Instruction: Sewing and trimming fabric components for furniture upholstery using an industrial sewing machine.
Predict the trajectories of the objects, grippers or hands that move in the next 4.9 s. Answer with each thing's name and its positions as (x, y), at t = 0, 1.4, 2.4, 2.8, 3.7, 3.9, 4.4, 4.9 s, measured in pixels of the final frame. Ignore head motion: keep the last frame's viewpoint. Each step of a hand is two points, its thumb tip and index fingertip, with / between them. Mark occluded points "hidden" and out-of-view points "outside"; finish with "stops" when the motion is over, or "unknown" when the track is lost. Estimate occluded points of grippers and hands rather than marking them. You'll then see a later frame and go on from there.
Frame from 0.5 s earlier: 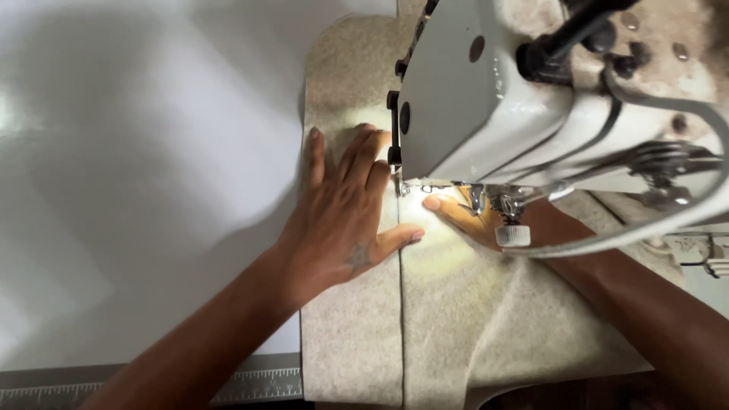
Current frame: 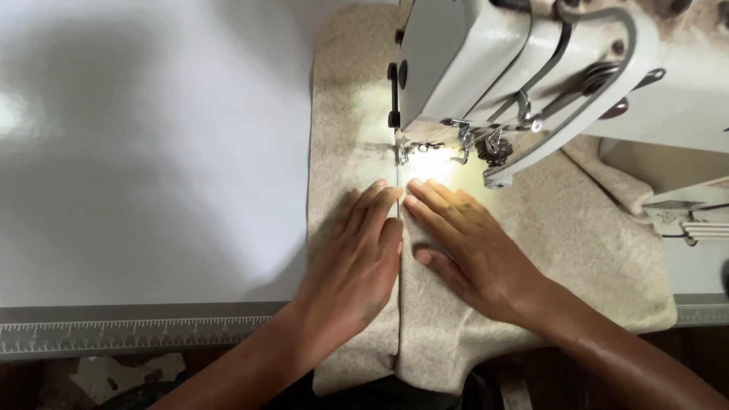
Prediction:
beige upholstery fabric panel: (456, 216) (436, 205) (469, 209) (448, 199) (417, 179) (414, 191) (415, 187) (416, 183)
left hand: (385, 237)/(388, 220) (419, 203)/(371, 135) (414, 264)/(411, 235) (422, 282)/(406, 236) (408, 252)/(377, 216) (408, 236)/(375, 199) (404, 212)/(370, 163) (407, 215)/(370, 151)
right hand: (429, 253)/(422, 202) (443, 188)/(447, 140) (470, 324)/(443, 293) (451, 272)/(437, 260) (422, 246)/(415, 190) (426, 234)/(420, 178) (423, 199)/(431, 197) (376, 101)/(388, 81)

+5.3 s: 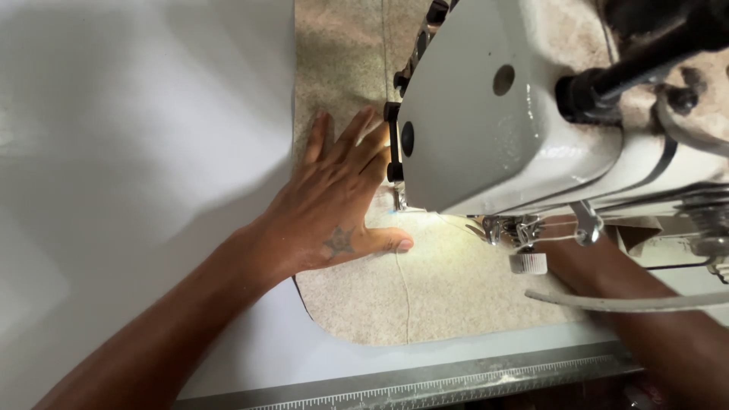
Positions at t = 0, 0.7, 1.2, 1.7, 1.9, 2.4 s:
beige upholstery fabric panel: (427, 216) (433, 228) (430, 221) (431, 218) (434, 213) (453, 174)
left hand: (414, 249)/(380, 134) (413, 252)/(388, 156) (413, 258)/(390, 150) (415, 257)/(384, 145) (412, 252)/(383, 135) (386, 134)/(406, 45)
right hand: (489, 174)/(506, 142) (681, 310)/outside (682, 299)/(711, 275) (687, 307)/outside (702, 320)/outside outside

